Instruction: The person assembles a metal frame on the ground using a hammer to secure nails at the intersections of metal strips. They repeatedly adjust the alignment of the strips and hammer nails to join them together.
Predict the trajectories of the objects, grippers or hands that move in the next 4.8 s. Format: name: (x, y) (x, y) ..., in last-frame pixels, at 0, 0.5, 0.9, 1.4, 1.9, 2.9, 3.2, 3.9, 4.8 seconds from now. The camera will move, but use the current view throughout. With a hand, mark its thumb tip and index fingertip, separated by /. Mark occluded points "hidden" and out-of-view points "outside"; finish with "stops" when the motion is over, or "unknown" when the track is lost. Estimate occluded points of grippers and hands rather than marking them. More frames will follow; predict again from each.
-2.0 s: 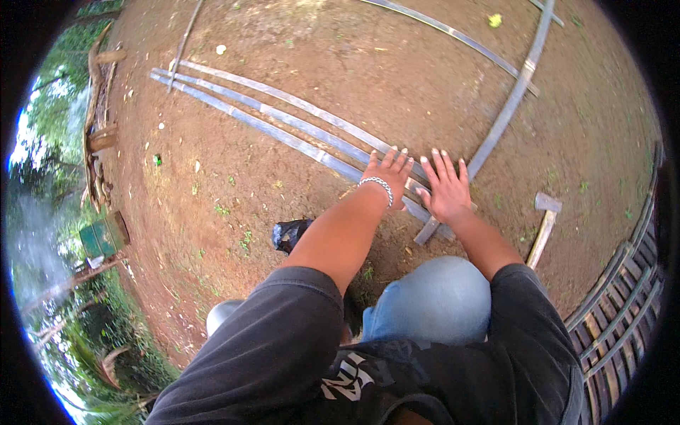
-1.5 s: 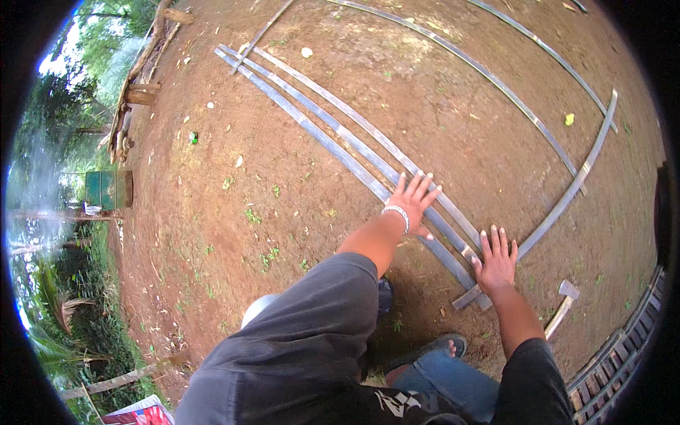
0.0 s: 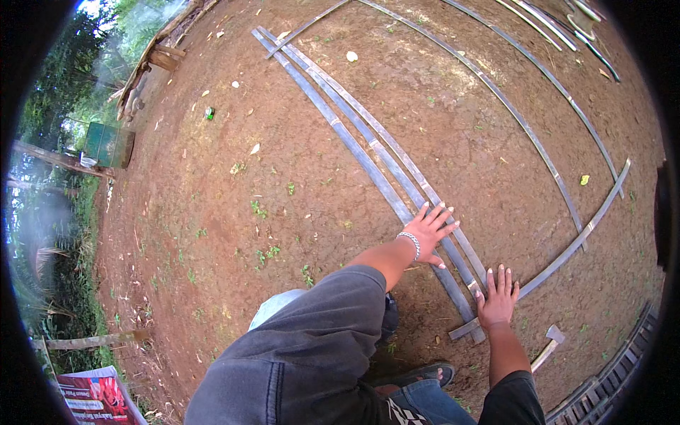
black plastic bag: (390, 316) (390, 316) (390, 316) (390, 316) (390, 316) (390, 316) (390, 316) (390, 316) (490, 370)
long pale gray strip: (388, 138) (392, 141) (392, 140) (393, 140) (394, 140) (407, 162) stops

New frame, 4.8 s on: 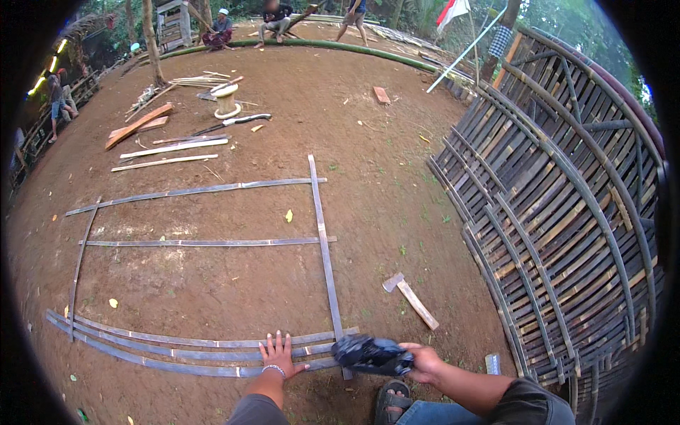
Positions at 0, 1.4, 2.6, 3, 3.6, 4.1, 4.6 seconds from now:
black plastic bag: (372, 355) (410, 329) stops
small metal nail: hidden hidden (379, 363) (356, 369) (325, 343) (330, 337) (339, 333)
left hand: (307, 366)/(283, 336) (305, 367)/(282, 335) (326, 367)/(311, 335) (358, 376)/(360, 366) (326, 343)/(324, 342) (328, 337)/(327, 335) (337, 335)/(335, 332)
right hand: (398, 354)/(386, 349) (398, 319)/(401, 316) (379, 365)/(380, 362) (358, 371)/(356, 372) (444, 278)/(446, 275) (418, 309)/(424, 297) (417, 309)/(426, 299)

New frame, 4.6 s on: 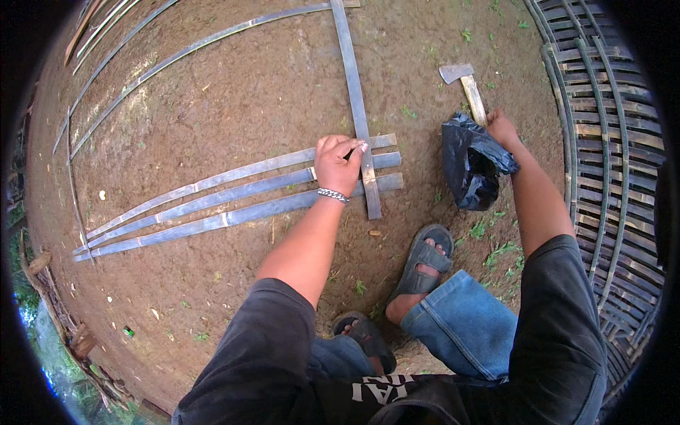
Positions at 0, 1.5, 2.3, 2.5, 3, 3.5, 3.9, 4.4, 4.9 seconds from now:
hatchet with wooden handle: (474, 99) (402, 171) (403, 164) (404, 169) (404, 168) (399, 173) (400, 170) (406, 166) (411, 144)
left hand: (361, 149)/(358, 144) (361, 148)/(359, 144) (361, 149)/(359, 143) (362, 149)/(360, 145) (362, 148)/(359, 144) (362, 150)/(358, 147) (361, 148)/(358, 145) (359, 151)/(359, 145) (352, 158)/(338, 129)
right hand: (475, 127)/(488, 116) (415, 210)/(419, 186) (416, 208)/(420, 181) (418, 208)/(421, 182) (416, 207)/(419, 180) (416, 215)/(418, 187) (416, 210)/(417, 182) (417, 206)/(420, 178) (416, 199)/(421, 167)

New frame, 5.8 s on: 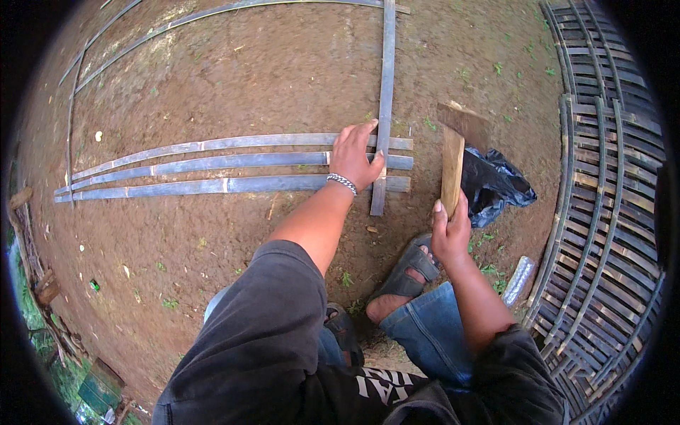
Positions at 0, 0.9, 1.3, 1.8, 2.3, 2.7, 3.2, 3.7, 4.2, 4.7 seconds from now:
hatchet with wooden handle: (454, 159) (421, 171) (421, 171) (421, 171) (421, 171) (421, 171) (421, 171) (421, 171) (420, 151) (428, 152)
small metal nail: hidden (412, 130) (412, 129) (406, 130) (400, 131) (396, 132) (386, 139) (381, 139) (377, 137) (383, 142)
left hand: (377, 154)/(370, 122) (377, 152)/(372, 124) (376, 151)/(372, 124) (373, 151)/(372, 123) (374, 152)/(373, 125) (379, 148)/(377, 130) (379, 144)/(379, 135) (378, 141)/(375, 136) (373, 137)/(369, 133) (378, 144)/(376, 140)
right hand: (436, 205)/(448, 183) (412, 131)/(414, 127) (414, 131)/(416, 128) (415, 130)/(417, 130) (418, 134)/(418, 132) (399, 137)/(401, 134) (388, 142)/(388, 141) (410, 176)/(412, 164) (405, 192)/(408, 183) (414, 196)/(435, 177)

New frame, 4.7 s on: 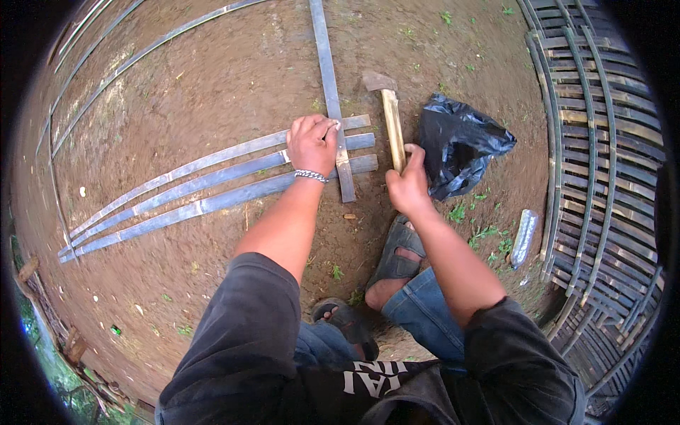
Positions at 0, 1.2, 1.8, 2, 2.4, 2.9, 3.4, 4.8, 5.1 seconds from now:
hatchet with wooden handle: (392, 122) (375, 150) (380, 151) (376, 154) (383, 149) (388, 139) (381, 153) (391, 133) (383, 143)
left hand: (335, 128)/(332, 124) (335, 127)/(332, 124) (336, 125)/(332, 122) (336, 127)/(332, 124) (336, 126)/(332, 123) (323, 131)/(324, 116) (321, 133)/(321, 114) stops
right hand: (387, 172)/(405, 147) (391, 192)/(394, 167) (392, 194)/(396, 168) (393, 196)/(396, 173) (396, 191)/(400, 165) (396, 188)/(400, 161) (395, 197)/(398, 168) (404, 175)/(407, 153) (401, 181)/(401, 159)

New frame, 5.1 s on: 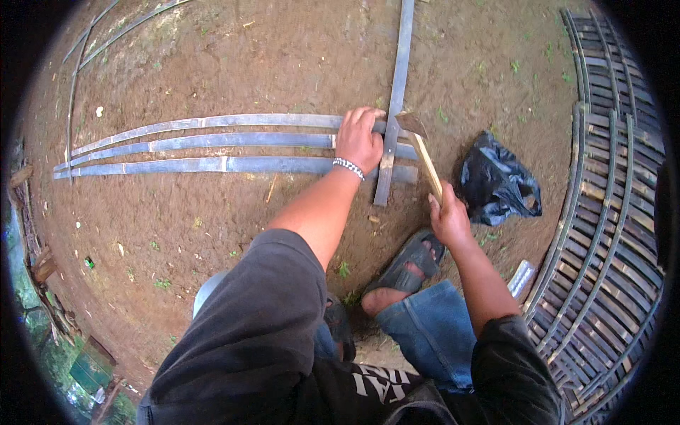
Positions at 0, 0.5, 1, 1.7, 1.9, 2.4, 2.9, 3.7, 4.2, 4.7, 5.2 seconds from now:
hatchet with wooden handle: (424, 159) (465, 159) (482, 126) (456, 119) (459, 124) (463, 91) (436, 122) (445, 120) (438, 129) (450, 105) (453, 100)
left hand: (370, 133)/(379, 113) (368, 130)/(376, 110) (373, 131)/(380, 110) (386, 144)/(364, 98) (387, 147)/(357, 101) unknown
right hand: (431, 199)/(437, 180) (436, 194)/(448, 172) (455, 180)/(466, 163) (463, 163)/(475, 155) (465, 153)/(471, 148) (464, 114)/(463, 120) (454, 139)/(461, 141) (458, 148)/(464, 140) (459, 156)/(453, 141) (464, 137)/(460, 119) (465, 137)/(459, 118)

